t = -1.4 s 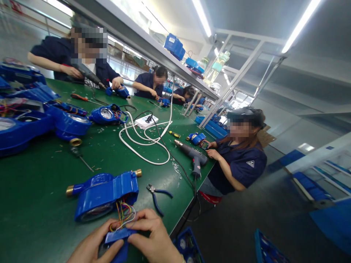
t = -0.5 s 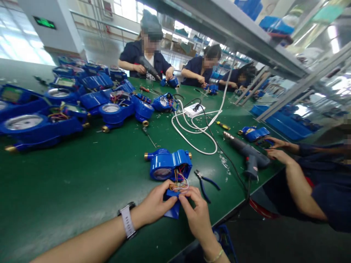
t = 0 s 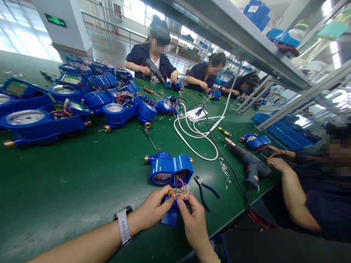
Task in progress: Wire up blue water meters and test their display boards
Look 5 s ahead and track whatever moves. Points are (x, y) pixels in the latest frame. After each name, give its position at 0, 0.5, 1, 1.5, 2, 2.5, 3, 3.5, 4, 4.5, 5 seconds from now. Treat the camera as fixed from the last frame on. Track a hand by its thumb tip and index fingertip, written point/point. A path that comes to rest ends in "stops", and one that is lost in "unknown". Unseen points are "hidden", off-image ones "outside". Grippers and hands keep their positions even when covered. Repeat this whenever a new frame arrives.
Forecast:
left hand: (176, 197)/(175, 202) (178, 196)/(173, 201) (178, 198)/(170, 204) (177, 201)/(173, 204) (179, 199)/(172, 204) (178, 197)/(170, 203) (181, 199)/(173, 202) (176, 198)/(175, 193) (179, 196)/(175, 197) (181, 195)/(177, 196) (181, 198)/(178, 196)
right hand: (179, 198)/(176, 200) (181, 198)/(180, 200) (179, 202)/(175, 202) (178, 199)/(172, 197) (186, 193)/(181, 196) (179, 197)/(179, 198) (184, 202)/(183, 193) (186, 209)/(185, 198) stops

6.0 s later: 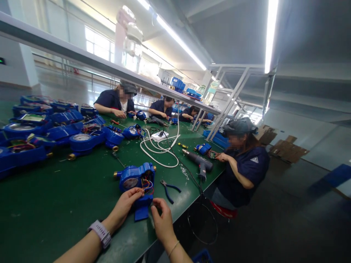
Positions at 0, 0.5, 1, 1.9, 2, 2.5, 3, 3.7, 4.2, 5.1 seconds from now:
left hand: (146, 191)/(144, 194) (145, 188)/(144, 194) (146, 190)/(145, 195) (145, 190)/(145, 191) (145, 190)/(144, 191) (144, 189)/(144, 192) (146, 190)/(145, 196) (144, 192)/(142, 197) (145, 191)/(141, 198) (145, 194)/(140, 201)
right hand: (153, 207)/(151, 202) (156, 205)/(156, 195) (147, 193)/(142, 188) (147, 190)/(144, 188) (145, 192)/(142, 190) (147, 190)/(144, 191) (148, 191)/(145, 192) (148, 191)/(145, 192) (147, 190)/(143, 193) (143, 194)/(142, 194)

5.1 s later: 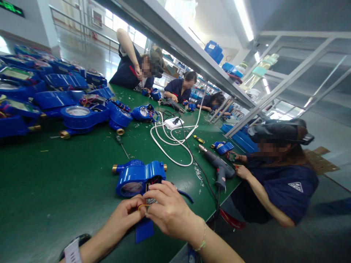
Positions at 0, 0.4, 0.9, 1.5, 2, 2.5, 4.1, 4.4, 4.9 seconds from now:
left hand: (149, 210)/(141, 218) (150, 208)/(141, 218) (148, 205)/(144, 210) (146, 209)/(145, 213) (141, 212)/(141, 215) (141, 211)/(140, 214) unknown

